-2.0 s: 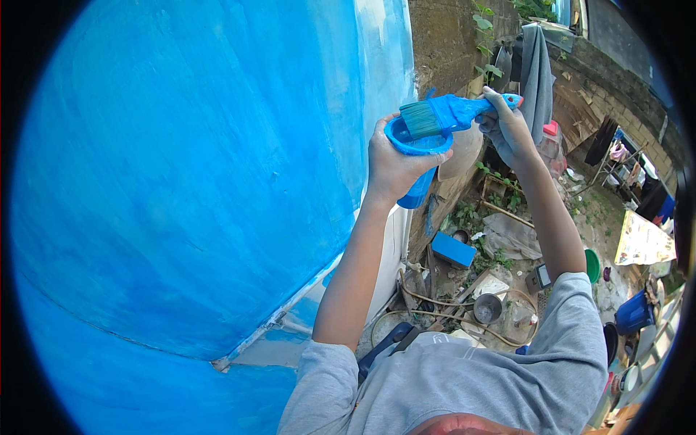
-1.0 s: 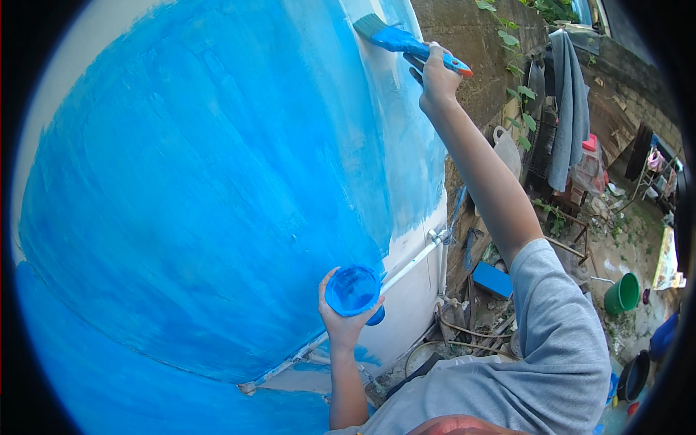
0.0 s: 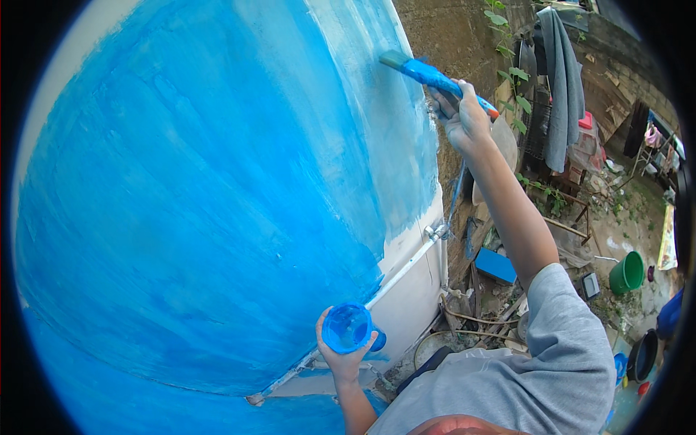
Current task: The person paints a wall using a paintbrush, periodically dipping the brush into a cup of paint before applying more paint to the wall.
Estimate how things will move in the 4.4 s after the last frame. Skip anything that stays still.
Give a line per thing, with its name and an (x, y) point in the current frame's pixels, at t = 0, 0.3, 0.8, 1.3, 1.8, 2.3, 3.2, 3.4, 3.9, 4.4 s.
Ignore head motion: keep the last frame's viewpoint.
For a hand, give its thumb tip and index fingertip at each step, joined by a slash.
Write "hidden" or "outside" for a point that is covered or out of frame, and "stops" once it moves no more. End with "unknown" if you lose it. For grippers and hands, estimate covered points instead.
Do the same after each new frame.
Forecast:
blue paintbrush with orange tip: (437, 79) (436, 60) (432, 26) (391, 89) (437, 8) (457, 16) (436, 119) (413, 28) (406, 53) (353, 11)
blue plastic paint cup: (349, 330) (350, 328) (349, 329) (348, 336) (348, 339) (342, 340) (350, 338) (350, 337) (346, 346) (341, 348)
left hand: (377, 334)/(333, 309) (378, 332)/(331, 309) (376, 332)/(332, 309) (376, 337)/(331, 317) (374, 341)/(332, 321) (368, 341)/(325, 323) (377, 341)/(334, 319) (377, 341)/(335, 319) (372, 349)/(330, 329) (367, 349)/(324, 333)
right hand: (461, 81)/(449, 80) outside (460, 28)/(447, 29) (416, 83)/(408, 85) outside outside (455, 111)/(451, 115) (440, 32)/(432, 33) (430, 48)/(425, 53) (361, 28)/(355, 15)

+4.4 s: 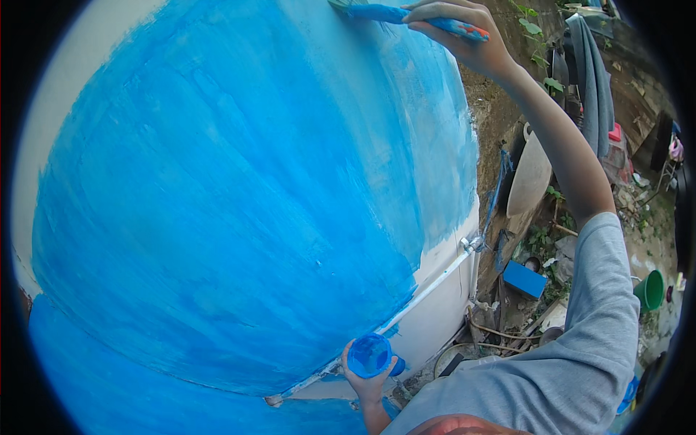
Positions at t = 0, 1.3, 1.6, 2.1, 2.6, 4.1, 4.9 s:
blue paintbrush with orange tip: (405, 16) hidden (447, 140) (481, 124) (488, 206) (460, 290) (471, 148)
blue plastic paint cup: (371, 357) (386, 336) (387, 349) (385, 355) (377, 368) (419, 345) (395, 351)
left hand: (396, 360)/(355, 341) (416, 339)/(369, 318) (417, 353)/(371, 332) (413, 359)/(366, 338) (404, 369)/(358, 351) (446, 357)/(407, 324) (420, 359)/(379, 332)
right hand: (413, 34)/(407, 21) outside (468, 162)/(458, 156) (500, 134)/(491, 129) (501, 202)/(494, 202) (470, 313)/(466, 310) (485, 161)/(478, 167)

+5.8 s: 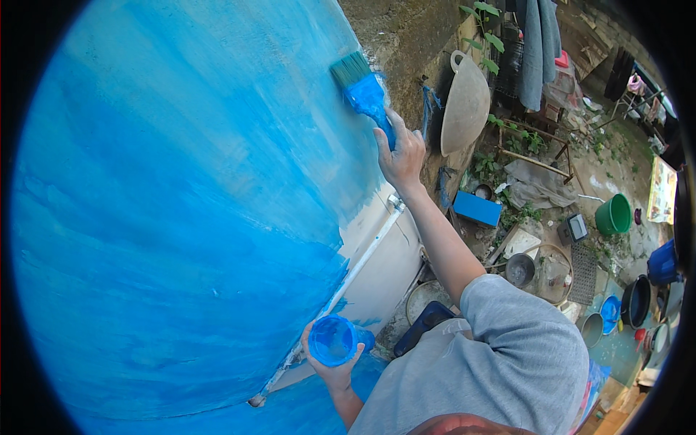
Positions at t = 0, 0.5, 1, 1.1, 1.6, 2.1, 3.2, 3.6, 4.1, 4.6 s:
blue paintbrush with orange tip: (373, 107) (360, 94) (383, 158) (397, 165) (382, 145) (376, 105) (418, 171) (398, 34) (410, 107) (377, 24)
blue plastic paint cup: (335, 341) (339, 339) (339, 337) (342, 339) (339, 348) (341, 341) (336, 342) (339, 331) (332, 334) (333, 326)
left hand: (364, 344)/(314, 323) (368, 342)/(318, 322) (369, 341)/(318, 318) (371, 342)/(320, 318) (369, 351)/(319, 331) (371, 345)/(319, 323) (364, 342)/(315, 324) (367, 333)/(318, 313) (360, 334)/(312, 316) (363, 328)/(311, 308)
right hand: (379, 126)/(389, 108) (365, 121)/(371, 93) (391, 178)/(396, 152) (407, 182)/(412, 156) (397, 166)/(395, 141) (405, 123)/(379, 133) (425, 172)/(439, 196) (413, 58)/(435, 88) (420, 106)/(446, 130) (388, 24)/(425, 53)

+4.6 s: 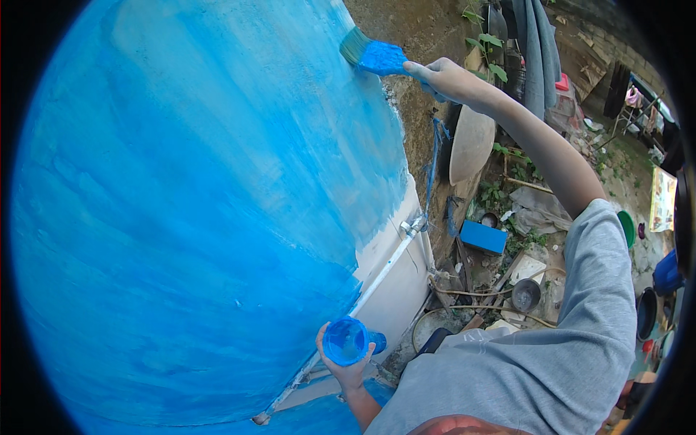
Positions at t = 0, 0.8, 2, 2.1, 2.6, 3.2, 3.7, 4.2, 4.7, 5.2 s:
blue paintbrush with orange tip: (396, 62) outside outside outside outside hidden hidden (417, 175) (332, 74) (407, 226)
blue plastic paint cup: (348, 341) hidden (333, 348) (333, 348) (333, 349) (328, 352) (336, 349) (339, 352) (343, 361) (338, 374)
right hand: (406, 63)/(437, 89) outside outside outside outside outside outside (424, 181)/(452, 190) (349, 80)/(369, 89) (417, 237)/(425, 243)

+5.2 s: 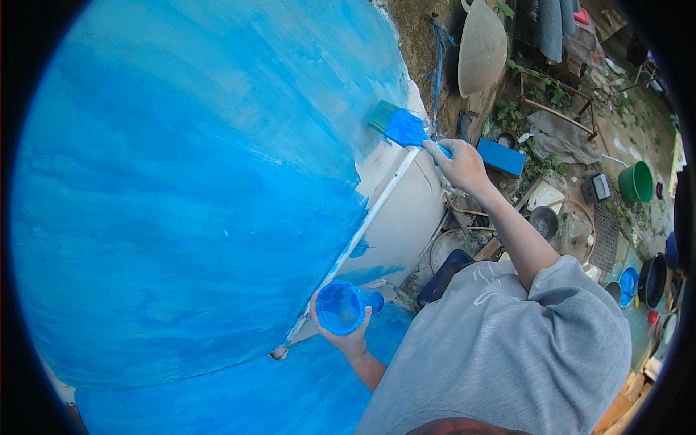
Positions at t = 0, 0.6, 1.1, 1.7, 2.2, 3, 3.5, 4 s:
blue paintbrush with orange tip: (414, 134) (398, 199) (404, 195) (407, 215) (330, 306) (334, 358) (344, 348) (347, 344)
blue plastic paint cup: (343, 308) (351, 316) (350, 324) (343, 320) (338, 338) (344, 349) (350, 348) (354, 348)
left hand: (371, 306)/(318, 292) (380, 316)/(328, 301) (379, 322)/(327, 309) (368, 317)/(320, 310) (367, 336)/(324, 324) (365, 345)/(323, 341) (380, 347)/(331, 336) (377, 344)/(330, 339)
right hand: (427, 146)/(436, 153) (403, 206)/(422, 212) (407, 200)/(427, 204) (421, 221)/(438, 231) (356, 309)/(361, 296) (343, 354)/(343, 342) (348, 357)/(352, 345) (343, 339)/(349, 330)

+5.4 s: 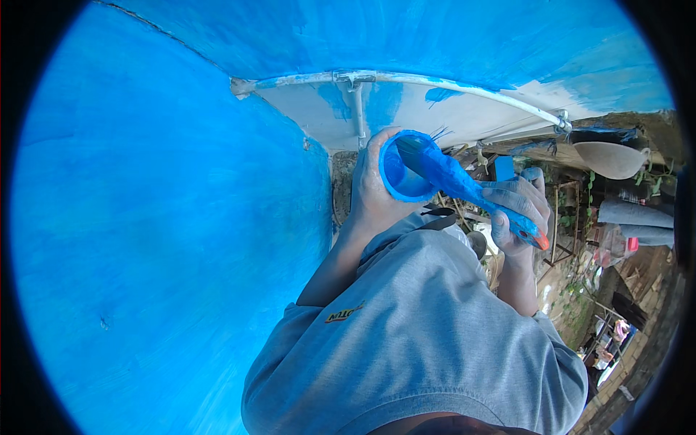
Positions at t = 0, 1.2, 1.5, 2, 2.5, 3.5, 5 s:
blue paintbrush with orange tip: (462, 185) (474, 162) (492, 166) hidden (622, 140) (625, 148) hidden
blue plastic paint cup: (411, 166) (412, 166) (423, 159) (443, 144) (450, 135) (464, 130) (476, 122)
left hand: (434, 190)/(400, 132) (440, 191)/(403, 130) (449, 185)/(415, 122) (464, 172)/(440, 104) (468, 164)/(450, 100) (479, 160)/(465, 94) (488, 153)/(476, 85)
right hand: (488, 211)/(491, 196) (519, 146)/(508, 146) (515, 154)/(507, 161) unknown

